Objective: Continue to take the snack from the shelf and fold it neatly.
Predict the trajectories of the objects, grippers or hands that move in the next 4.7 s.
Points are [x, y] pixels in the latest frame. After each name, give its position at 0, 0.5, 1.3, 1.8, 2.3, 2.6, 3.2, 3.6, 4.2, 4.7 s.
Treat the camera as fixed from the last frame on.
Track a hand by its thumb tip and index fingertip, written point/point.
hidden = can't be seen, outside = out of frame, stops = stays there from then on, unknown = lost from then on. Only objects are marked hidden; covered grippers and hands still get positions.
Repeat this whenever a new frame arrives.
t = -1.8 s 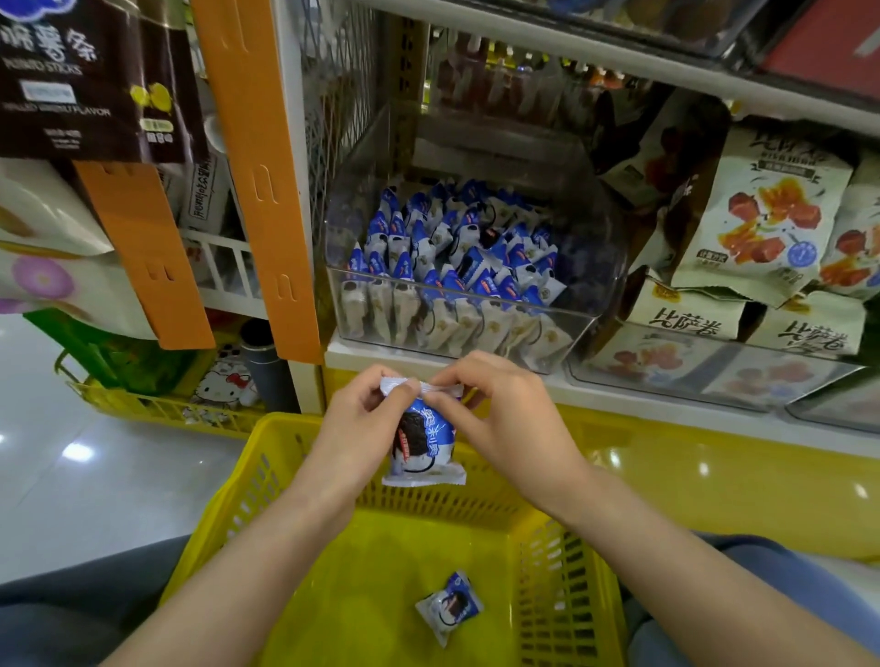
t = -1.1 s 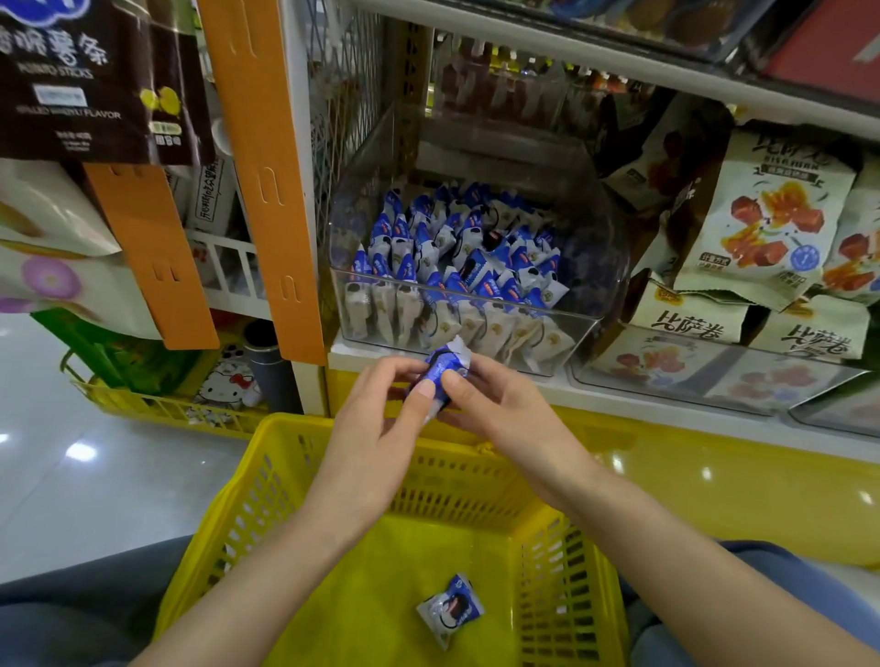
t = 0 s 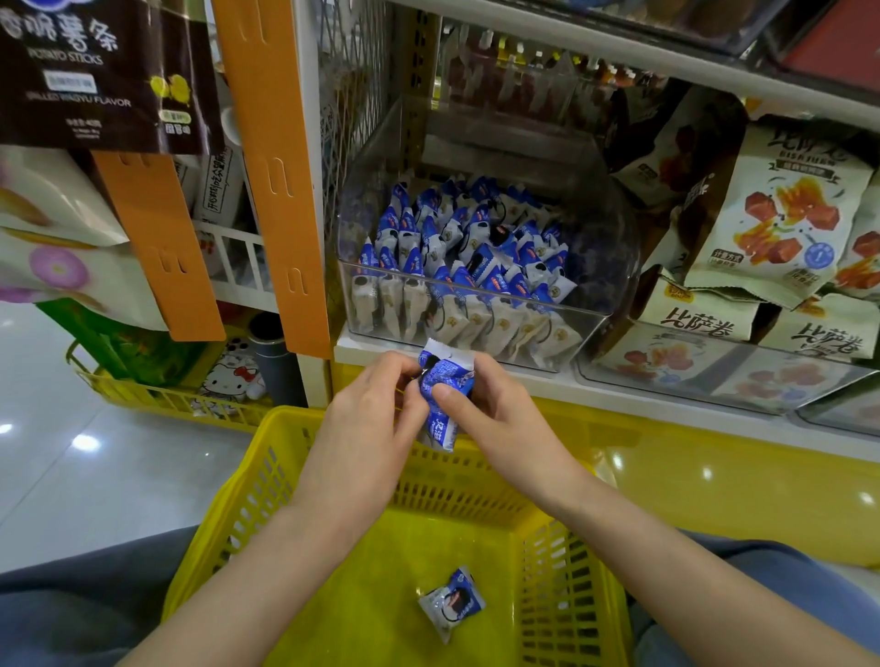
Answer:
blue and white cookie packet: [444, 392] [438, 399] [439, 399] [454, 397] [442, 389] [432, 384] [437, 371] [431, 374] [445, 384] [394, 306]
left hand: [425, 382]/[433, 371] [412, 371]/[419, 379] [419, 378]/[424, 382] [437, 394]/[440, 383] [439, 368]/[442, 365] [404, 366]/[435, 348] [427, 361]/[421, 351] [434, 365]/[423, 350] [452, 393]/[436, 356] [396, 301]/[374, 286]
right hand: [431, 386]/[426, 360] [426, 394]/[419, 375] [431, 398]/[419, 375] [448, 391]/[437, 371] [416, 425]/[422, 339] [443, 379]/[438, 348] [458, 388]/[458, 360] [454, 385]/[446, 357] [478, 348]/[463, 348] [491, 221]/[492, 224]

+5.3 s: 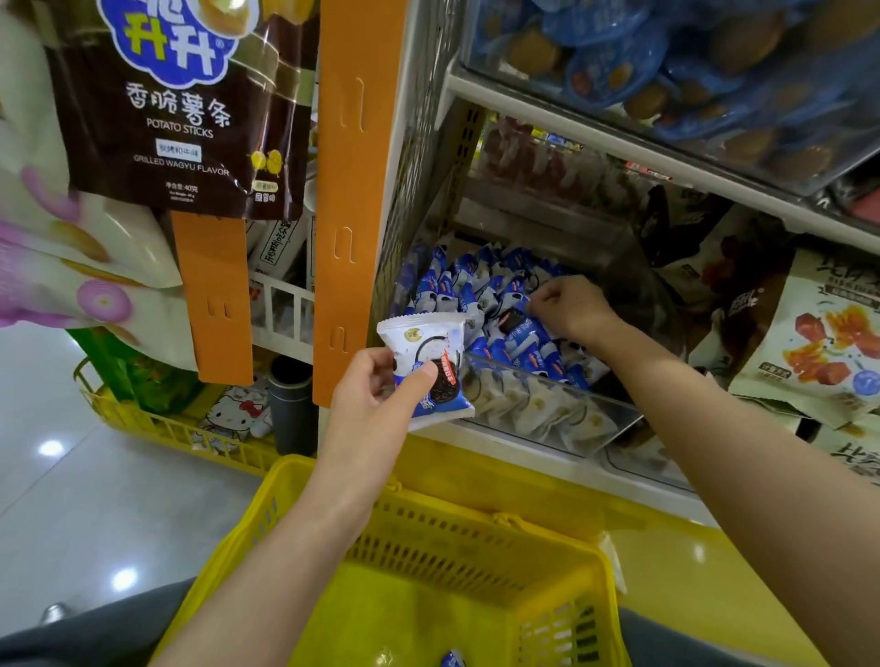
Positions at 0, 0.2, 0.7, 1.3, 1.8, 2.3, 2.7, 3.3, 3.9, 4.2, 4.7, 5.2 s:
blue and white cookie packet: [428, 366] [431, 370] [491, 408] [545, 322] [495, 305] [485, 308] [489, 308] hidden hidden hidden hidden hidden
blue and white cookie packet: [517, 327] [539, 287] [523, 436] [442, 398] [416, 370] [422, 370] [441, 397] [491, 509] [495, 440] [482, 450] [483, 522] [475, 517]
left hand: [430, 359]/[417, 341] [430, 363]/[428, 345] [480, 404]/[494, 382] [436, 381]/[439, 368] [410, 356]/[410, 336] [415, 355]/[416, 338] [427, 374]/[424, 355] [495, 455]/[504, 454] [501, 475]/[475, 437] [439, 421]/[453, 426] [470, 456]/[488, 484] [477, 454]/[480, 465]
right hand: [531, 300]/[527, 308] [564, 246]/[558, 248] [512, 357]/[498, 366] [557, 323]/[557, 310] [496, 304]/[525, 313] [477, 306]/[506, 324] [501, 292]/[487, 301] [493, 451]/[488, 457] [528, 427]/[531, 434] [489, 479]/[502, 446] [468, 477]/[469, 455] [478, 462]/[481, 466]

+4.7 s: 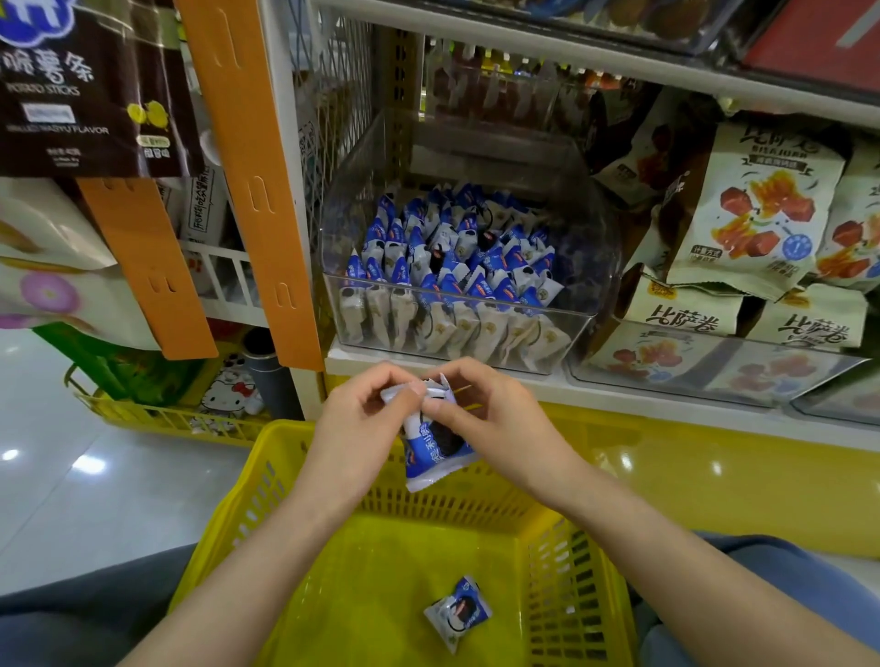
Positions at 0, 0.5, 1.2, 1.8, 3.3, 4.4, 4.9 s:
blue and white cookie packet: [432, 437] [424, 434] [421, 378] [417, 386] [406, 408] [432, 412] [406, 401]
left hand: [420, 383]/[433, 403] [423, 378]/[428, 389] [403, 370]/[410, 373] [411, 373]/[434, 368] [405, 385]/[407, 382] [415, 394]/[424, 377] [380, 364]/[409, 377]
right hand: [418, 402]/[417, 382] [426, 386]/[430, 391] [430, 389]/[421, 360] [421, 394]/[423, 353] [429, 401]/[412, 382] [407, 410]/[406, 387] [406, 416]/[412, 356]

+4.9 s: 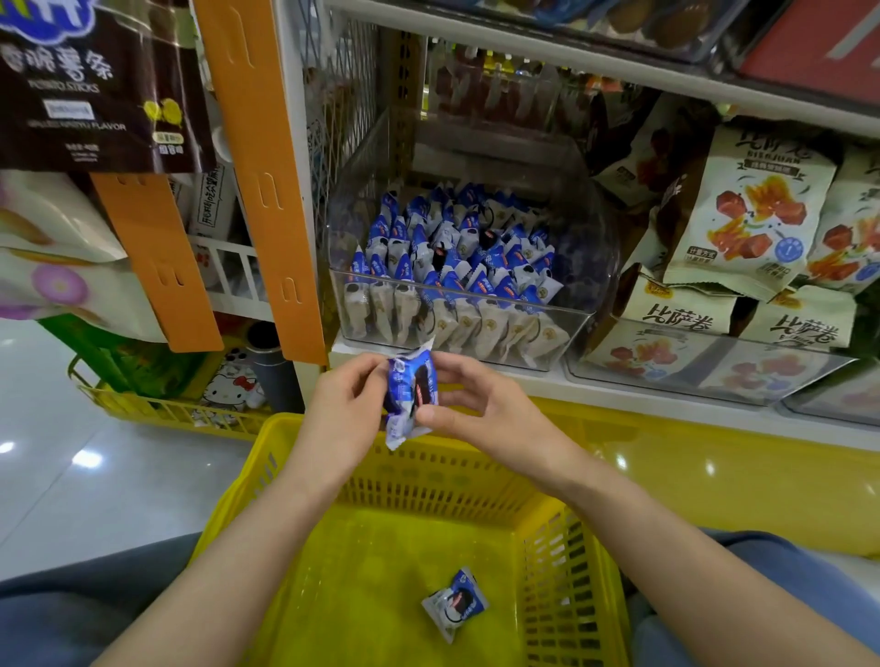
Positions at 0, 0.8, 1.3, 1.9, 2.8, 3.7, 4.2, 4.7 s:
blue and white cookie packet: [410, 395] [415, 338] [382, 298] [395, 298] [413, 312] [435, 312] [464, 275] [491, 220]
blue and white cookie packet: hidden hidden [493, 260] [481, 252] [439, 332] [377, 298] [372, 308] [374, 307]
left hand: [385, 358]/[413, 371] [424, 330]/[417, 301] [391, 286]/[384, 265] [397, 289]/[384, 269] [388, 306]/[406, 301] [381, 293]/[368, 278] [357, 289]/[354, 271] [354, 283]/[352, 267]
right hand: [410, 409]/[416, 350] [435, 336]/[432, 309] [492, 251]/[505, 237] [482, 245]/[491, 253] [449, 283]/[452, 276] [442, 326]/[434, 296] [459, 269]/[461, 273] [482, 225]/[503, 200]

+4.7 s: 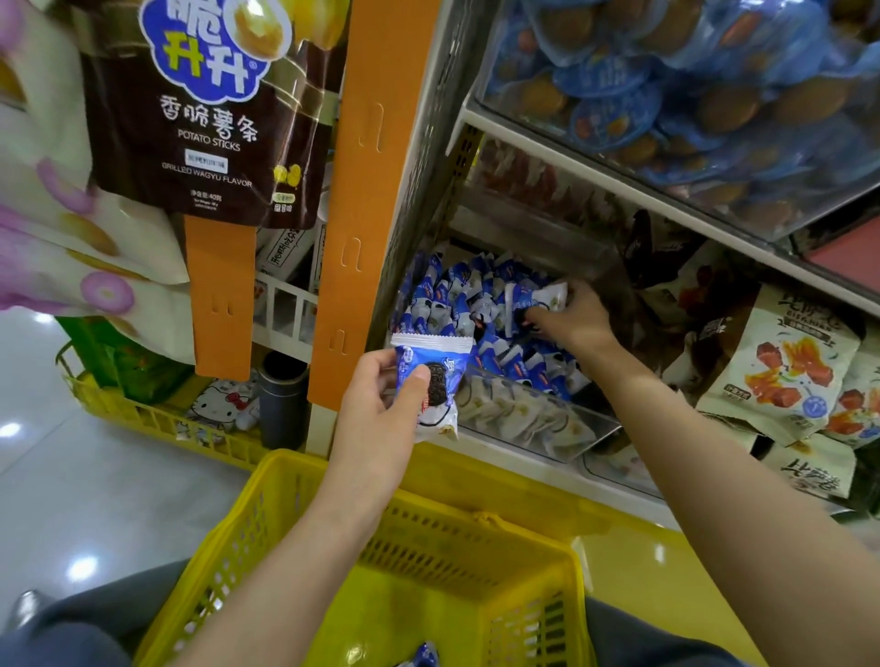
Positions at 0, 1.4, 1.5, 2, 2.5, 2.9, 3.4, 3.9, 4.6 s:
blue and white cookie packet: [533, 305] [505, 317] [508, 316] stops
blue and white cookie packet: [430, 384] [435, 380] [439, 384] [471, 451] [463, 496] [476, 467] [450, 474] [462, 509] [453, 444]
left hand: [419, 360]/[415, 340] [425, 356]/[420, 338] [428, 360]/[423, 344] [464, 415]/[474, 420] [462, 441]/[471, 456] [484, 467]/[465, 442] [446, 445]/[453, 444] [460, 457]/[469, 463] [429, 421]/[460, 451]
right hand: [524, 308]/[547, 288] [493, 319]/[501, 327] [495, 320]/[500, 330] [480, 406]/[472, 408] [468, 455]/[468, 459] [509, 434]/[511, 446] [450, 512]/[457, 453] [470, 464]/[470, 468] [477, 474]/[476, 470]

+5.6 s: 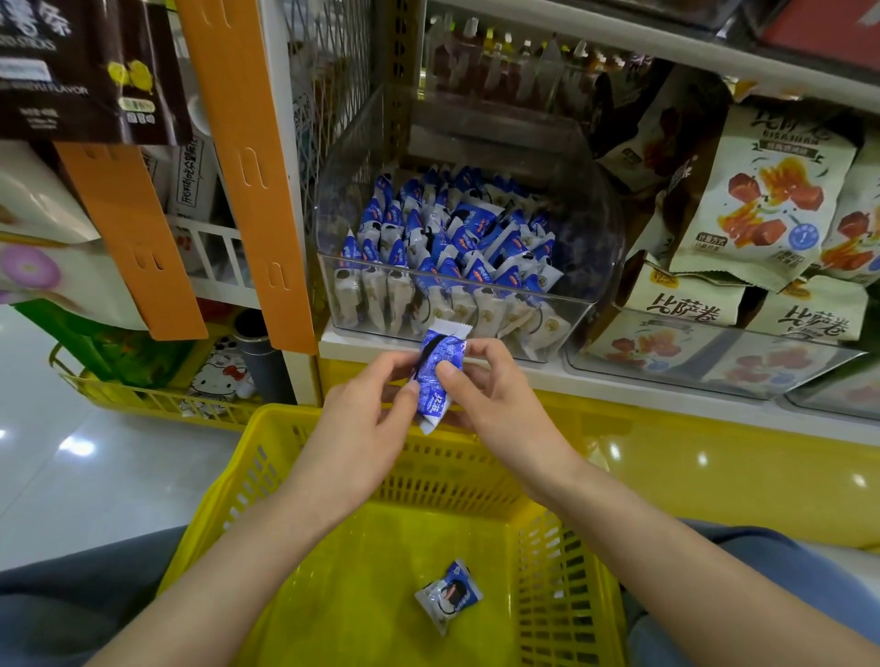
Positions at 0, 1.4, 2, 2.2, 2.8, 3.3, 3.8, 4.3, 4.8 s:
blue and white cookie packet: [439, 373] [417, 412] [415, 304] [391, 272] [378, 264] [421, 274] [415, 284] [512, 207] [495, 245]
blue and white cookie packet: hidden hidden hidden [504, 247] [491, 223] [444, 273] [347, 288] [368, 294] [369, 286]
left hand: [419, 376]/[435, 354] [400, 351]/[418, 372] [407, 307]/[408, 294] [381, 271]/[382, 257] [365, 255]/[359, 247] [389, 273]/[403, 269] [399, 277]/[403, 264] [378, 285]/[373, 270] [374, 277]/[364, 255]
right hand: [434, 363]/[437, 351] [420, 370]/[432, 376] [499, 237]/[482, 228] [503, 204]/[505, 196] [498, 222]/[507, 226] [445, 242]/[449, 229] [414, 287]/[401, 279] [515, 202]/[522, 193] [484, 250]/[494, 237]

